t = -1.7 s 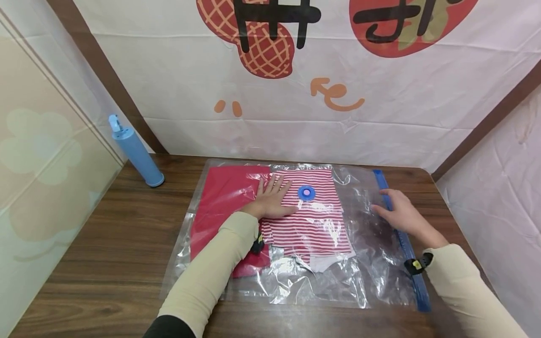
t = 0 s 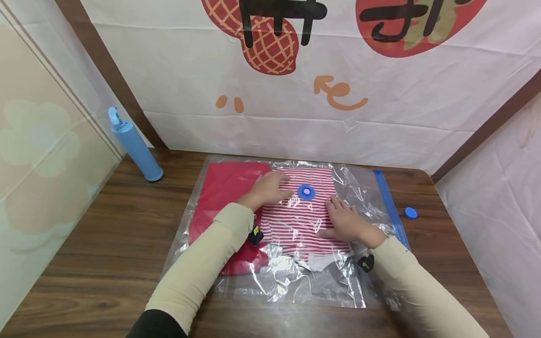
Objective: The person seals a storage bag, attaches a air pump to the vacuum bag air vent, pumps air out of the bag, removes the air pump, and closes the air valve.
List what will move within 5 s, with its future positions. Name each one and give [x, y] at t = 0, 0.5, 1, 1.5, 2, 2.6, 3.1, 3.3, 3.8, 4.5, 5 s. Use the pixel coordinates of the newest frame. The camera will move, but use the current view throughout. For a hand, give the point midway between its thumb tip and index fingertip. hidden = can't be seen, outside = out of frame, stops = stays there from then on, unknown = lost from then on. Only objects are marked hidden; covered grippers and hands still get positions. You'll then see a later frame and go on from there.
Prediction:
blue hand air pump: [137, 148] [137, 148] [137, 148] [137, 148] [137, 148] [137, 148] [140, 148] [143, 149] [145, 144] [164, 146] [186, 145]
left hand: [281, 184] [270, 162] [223, 153] [119, 139] [61, 126] [118, 136] [136, 134] [138, 134] [141, 130] [156, 129] [171, 126]

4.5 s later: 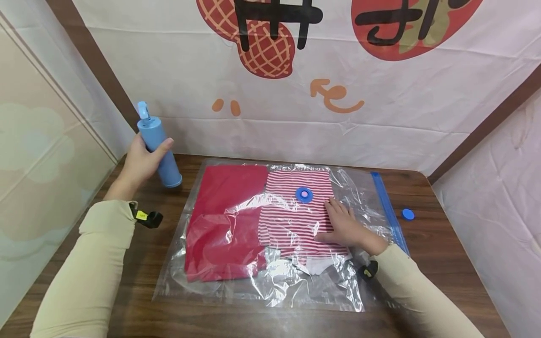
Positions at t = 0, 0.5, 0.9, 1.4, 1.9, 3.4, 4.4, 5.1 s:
blue hand air pump: [160, 149] [182, 149] [199, 154] [243, 166] [281, 182] [310, 176] [319, 170] [315, 169]
left hand: [152, 133] [167, 130] [187, 136] [236, 157] [274, 173] [267, 174] unknown
right hand: [309, 217] [309, 213] [311, 197] [297, 181] [290, 163] [298, 176] [309, 167] [304, 167]

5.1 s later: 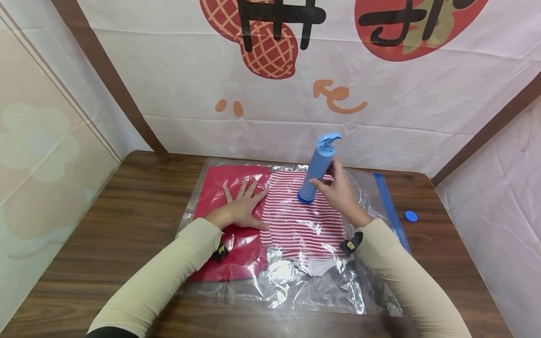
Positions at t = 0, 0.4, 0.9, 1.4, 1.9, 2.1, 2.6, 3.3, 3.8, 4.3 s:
left hand: [258, 207] [258, 199] [282, 189] [294, 187] [294, 187] [295, 186] [300, 180] [304, 178] [304, 176] [305, 180]
right hand: [306, 167] [304, 169] [302, 170] [303, 169] [312, 160] [314, 154] [311, 153] stops

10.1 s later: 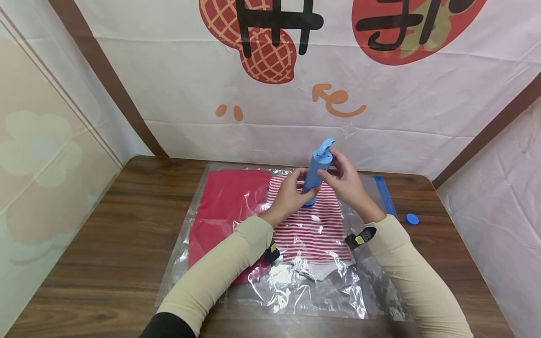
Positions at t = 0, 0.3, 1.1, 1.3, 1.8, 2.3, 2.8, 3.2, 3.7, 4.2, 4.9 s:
right hand: [311, 160] [310, 161] [308, 162] [307, 163] [306, 164] [308, 162] [302, 154] [297, 156] [298, 154] [301, 144] [320, 96]

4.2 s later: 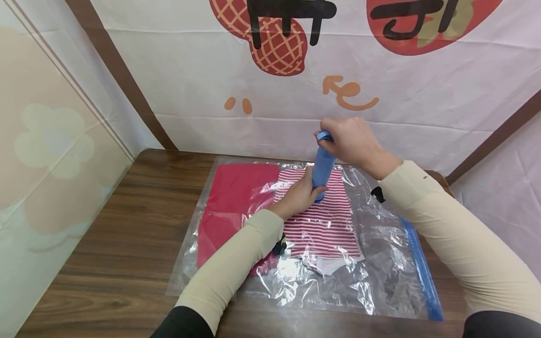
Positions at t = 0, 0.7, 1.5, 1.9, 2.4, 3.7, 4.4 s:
right hand: [311, 139] [332, 88] [333, 68] [319, 113] [315, 143] [317, 126] [332, 72]

